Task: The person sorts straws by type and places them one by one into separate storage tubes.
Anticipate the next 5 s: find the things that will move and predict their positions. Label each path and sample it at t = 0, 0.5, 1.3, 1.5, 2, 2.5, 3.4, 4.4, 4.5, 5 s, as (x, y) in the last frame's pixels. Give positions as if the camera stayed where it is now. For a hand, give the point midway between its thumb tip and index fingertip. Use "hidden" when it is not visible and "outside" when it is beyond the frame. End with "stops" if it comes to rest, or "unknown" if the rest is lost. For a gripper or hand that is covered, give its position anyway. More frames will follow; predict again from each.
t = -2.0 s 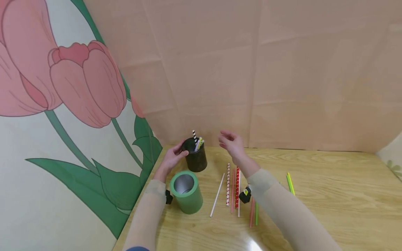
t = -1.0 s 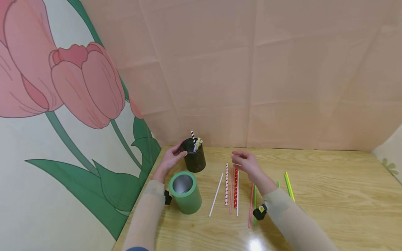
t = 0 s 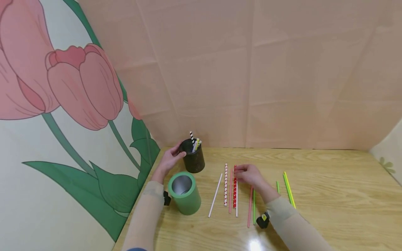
right hand: (242, 173) (243, 176) (243, 177) (242, 177) (241, 179) stops

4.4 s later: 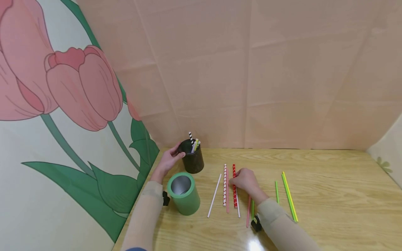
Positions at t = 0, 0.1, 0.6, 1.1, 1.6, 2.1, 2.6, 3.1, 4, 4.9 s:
red paper straw with white pattern: (234, 186) (236, 186) (236, 185) (237, 185) (238, 184) (238, 181) (242, 173) (241, 160) (207, 127) (198, 136)
right hand: (240, 182) (240, 182) (242, 180) (243, 179) (244, 178) (245, 173) (250, 165) (250, 152) (217, 122) (207, 130)

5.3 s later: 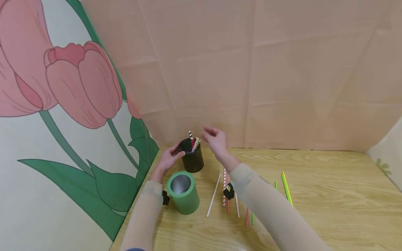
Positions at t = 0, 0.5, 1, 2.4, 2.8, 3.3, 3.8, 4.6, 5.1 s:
right hand: (210, 130) (213, 130) (218, 135) (233, 176) (232, 178) (233, 178) (232, 176) stops

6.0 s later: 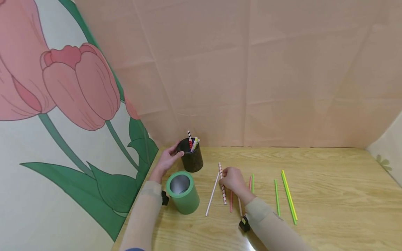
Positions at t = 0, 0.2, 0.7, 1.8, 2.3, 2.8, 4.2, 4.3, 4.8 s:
white paper straw with red hearts: (222, 183) (222, 183) (223, 184) (225, 174) (226, 167) (229, 160) (211, 124) (210, 123) (203, 127)
right hand: (230, 180) (230, 180) (230, 179) (231, 168) (232, 161) (236, 154) (222, 121) (220, 120) (211, 124)

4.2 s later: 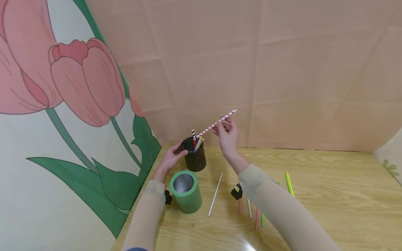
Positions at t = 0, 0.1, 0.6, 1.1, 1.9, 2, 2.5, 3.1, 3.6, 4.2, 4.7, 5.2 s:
white paper straw with red hearts: (216, 123) (215, 122) (208, 126) (196, 142) stops
yellow plastic straw: (292, 191) (292, 191) (292, 191) (292, 191) (292, 191) (292, 191) (292, 191) (292, 191) (292, 191) (292, 191) (292, 191) (312, 200)
right hand: (227, 120) (225, 119) (216, 123) (214, 124) (218, 125) (221, 126) (248, 137) (281, 159) (302, 181) (301, 188) stops

